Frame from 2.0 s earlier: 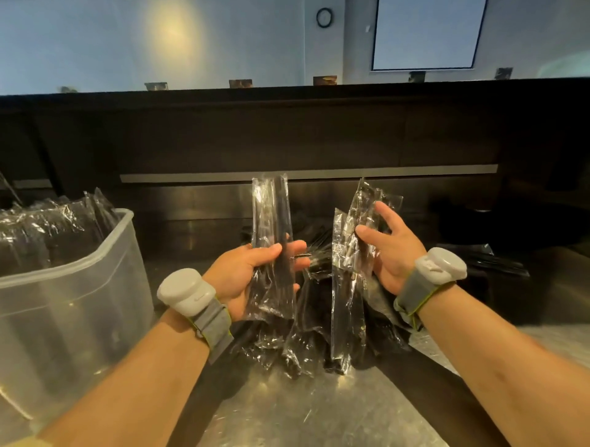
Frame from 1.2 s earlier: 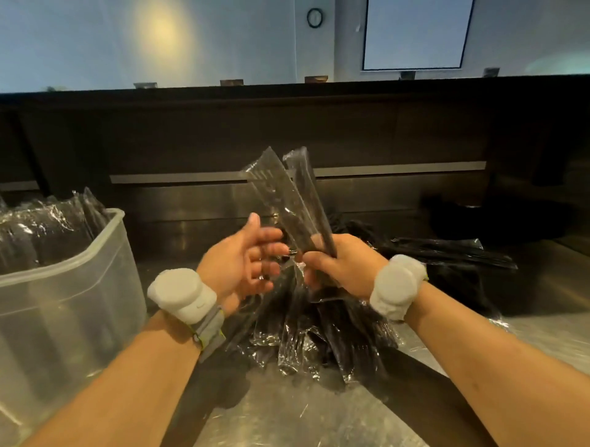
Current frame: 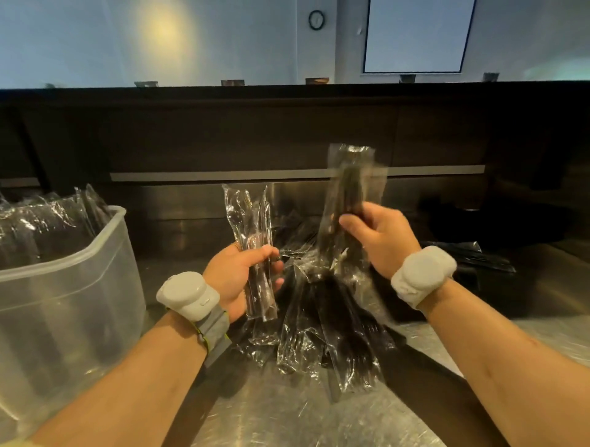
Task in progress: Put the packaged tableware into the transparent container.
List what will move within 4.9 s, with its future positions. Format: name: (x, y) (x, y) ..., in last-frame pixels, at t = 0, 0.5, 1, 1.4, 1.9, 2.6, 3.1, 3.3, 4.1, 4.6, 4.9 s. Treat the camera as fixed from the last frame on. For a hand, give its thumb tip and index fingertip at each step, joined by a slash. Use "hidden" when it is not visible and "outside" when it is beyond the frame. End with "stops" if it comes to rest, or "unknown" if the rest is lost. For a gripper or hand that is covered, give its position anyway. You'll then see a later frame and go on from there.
bunch of wrapped black cutlery: (254, 249) (257, 245) (261, 258) (267, 261) (270, 242) outside outside (1, 289) hidden hidden hidden
wrapped black cutlery packets: (347, 217) (314, 264) (318, 220) (297, 254) (329, 239) (187, 137) (43, 241) (51, 281) hidden hidden hidden
bunch of wrapped black cutlery: hidden hidden hidden hidden hidden hidden hidden hidden (295, 325) (274, 286) (276, 265)
wrapped black cutlery packets: hidden hidden hidden hidden hidden hidden hidden hidden (348, 323) (336, 271) (342, 249)
left hand: (273, 246)/(279, 247) (289, 241)/(286, 237) (280, 231)/(290, 248) (282, 249)/(292, 252) (288, 238)/(283, 233) outside/(37, 90) (10, 210)/outside outside (340, 333)/(303, 291) (282, 285)/(283, 249) (274, 282)/(275, 243)
right hand: (339, 216)/(333, 218) (296, 247)/(307, 268) (310, 229)/(300, 219) (310, 270)/(281, 263) (319, 214)/(314, 223) (204, 112)/(189, 100) (37, 222)/(61, 199) (40, 218)/(39, 189) (319, 293)/(360, 312) (327, 272)/(326, 275) (327, 247)/(322, 253)

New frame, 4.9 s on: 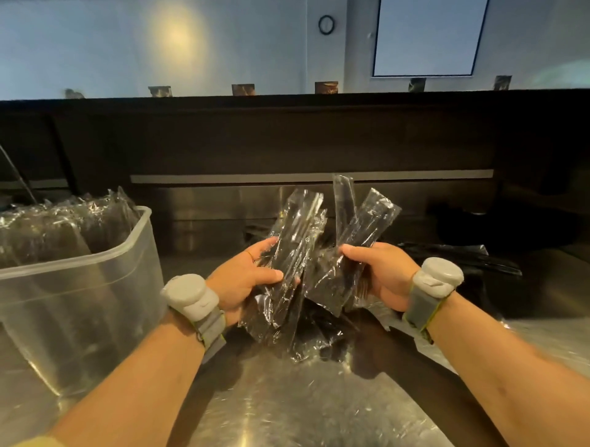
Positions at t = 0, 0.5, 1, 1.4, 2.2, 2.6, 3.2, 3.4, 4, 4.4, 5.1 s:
bunch of wrapped black cutlery: (288, 263) (303, 243) (297, 278) (283, 259) (270, 262) (274, 278) (267, 285) (275, 294) (279, 271) (266, 261) (206, 195)
wrapped black cutlery packets: (350, 249) (363, 239) (353, 297) (327, 277) (337, 260) (322, 286) (317, 234) (306, 275) (321, 236) (328, 244) (300, 179)
left hand: (286, 278)/(287, 242) (280, 278)/(291, 240) (279, 266)/(300, 254) (282, 237)/(314, 249) (284, 259)/(293, 243) (292, 251)/(303, 249) (287, 250)/(303, 264) (294, 256)/(317, 269) (299, 268)/(301, 255) (286, 247)/(292, 234) (242, 193)/(249, 179)
right hand: (336, 247)/(331, 252) (340, 221)/(331, 243) (317, 291)/(313, 301) (301, 277)/(298, 279) (321, 252)/(307, 255) (299, 284)/(300, 285) (324, 245)/(317, 240) (314, 265)/(303, 258) (333, 227)/(326, 244) (318, 235)/(311, 229) (268, 192)/(259, 189)

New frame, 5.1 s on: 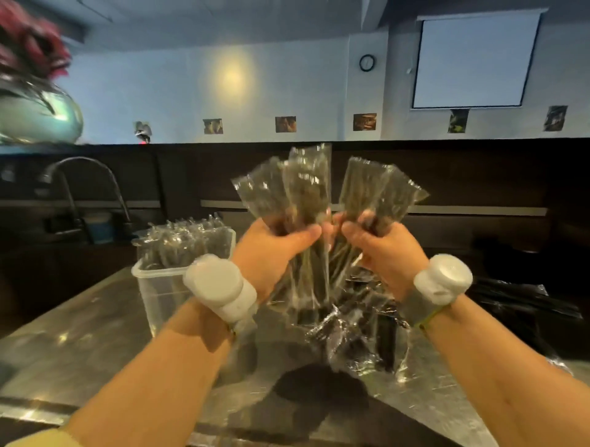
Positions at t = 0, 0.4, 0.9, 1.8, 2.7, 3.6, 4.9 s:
bunch of wrapped black cutlery: (297, 226) (159, 170) (170, 221) hidden hidden hidden hidden
wrapped black cutlery packets: (367, 217) (264, 185) (221, 228) hidden hidden hidden hidden
bunch of wrapped black cutlery: hidden hidden hidden hidden (345, 314) (346, 296) (321, 301)
wrapped black cutlery packet: hidden hidden hidden hidden hidden (378, 274) (360, 291)
left hand: (324, 225)/(329, 215) (183, 161)/(197, 156) (183, 200)/(194, 197) (251, 252)/(254, 219) (340, 319)/(314, 291) (361, 290)/(364, 304) (347, 296)/(358, 289)
right hand: (339, 224)/(334, 223) (247, 180)/(239, 172) (201, 217)/(194, 221) (275, 243)/(267, 235) (370, 313)/(384, 314) (360, 268)/(357, 259) (353, 281)/(338, 268)

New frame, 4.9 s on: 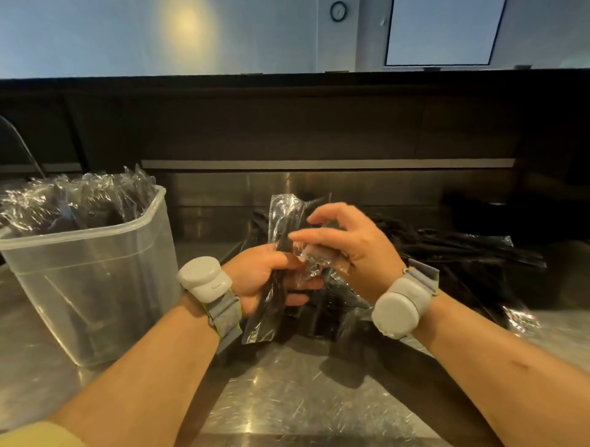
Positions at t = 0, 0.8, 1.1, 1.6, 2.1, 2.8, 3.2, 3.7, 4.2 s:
bunch of wrapped black cutlery: (277, 267) (271, 228) (272, 225) (321, 255) (288, 257) (118, 98) (29, 135) (80, 251) (80, 251)
wrapped black cutlery packet: (318, 253) (328, 233) (346, 216) (333, 250) (309, 271) (256, 144) (158, 143) (116, 232) (121, 248)
left hand: (305, 260)/(318, 252) (289, 206)/(309, 219) (301, 227)/(316, 214) (300, 231)/(330, 244) (289, 230)/(306, 237) (137, 83)/(157, 78) (41, 131)/(54, 125) (36, 141)/outside (62, 176)/(60, 153)
right hand: (308, 242)/(293, 228) (334, 226)/(325, 216) (346, 212)/(335, 202) (303, 252)/(295, 235) (303, 284)/(285, 252) (270, 116)/(250, 111) (161, 122)/(140, 114) (94, 173)/(95, 187) (131, 206)/(131, 189)

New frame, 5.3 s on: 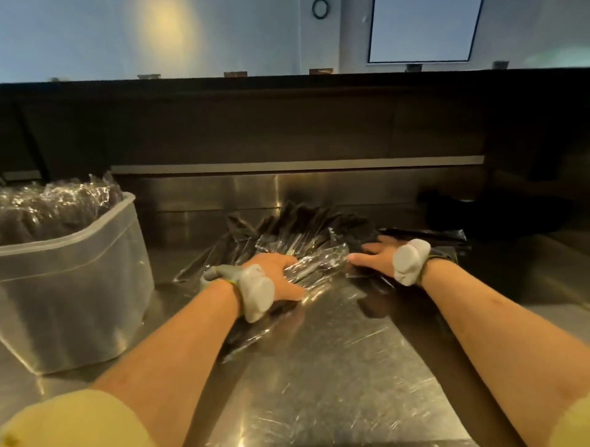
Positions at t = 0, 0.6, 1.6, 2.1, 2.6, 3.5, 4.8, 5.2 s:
bunch of wrapped black cutlery: hidden hidden (290, 207) (276, 229) (265, 211) outside (22, 262) hidden
wrapped black cutlery packets: hidden hidden hidden (306, 210) (341, 199) (119, 124) (57, 257) hidden
left hand: (303, 291)/(297, 256) (302, 236)/(271, 220) (294, 236)/(295, 223) (295, 234)/(299, 233) (273, 217)/(279, 205) outside outside/(20, 168) (234, 279)/(247, 244)
right hand: (351, 257)/(362, 246) (341, 249)/(339, 252) (345, 208)/(332, 227) (290, 216)/(288, 220) (333, 190)/(323, 183) (113, 108)/(96, 106) (38, 214)/(38, 192) (236, 260)/(240, 261)

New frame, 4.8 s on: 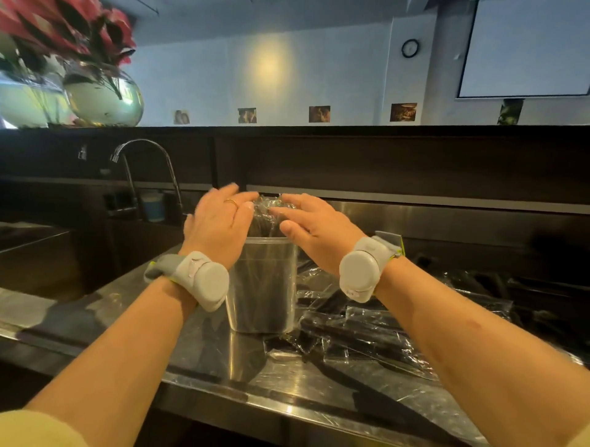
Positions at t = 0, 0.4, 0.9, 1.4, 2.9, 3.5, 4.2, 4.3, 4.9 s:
bunch of wrapped black cutlery: hidden hidden (449, 324) (442, 239) (425, 285) (406, 262) (403, 264) (412, 268) (432, 265)
left hand: (249, 199)/(256, 187) (401, 286)/(406, 261) (438, 342)/(436, 305) (419, 229)/(419, 220) (428, 253)/(453, 278) (422, 270)/(426, 266) (416, 269)/(418, 267) (425, 273)/(430, 277) (447, 289)/(446, 272)
right hand: (279, 219)/(268, 204) (386, 273)/(383, 275) (480, 350)/(467, 290) (464, 252)/(465, 253) (448, 279)/(435, 271) (462, 306)/(462, 303) (463, 272)/(447, 268) (457, 275)/(434, 269) (459, 250)/(448, 253)

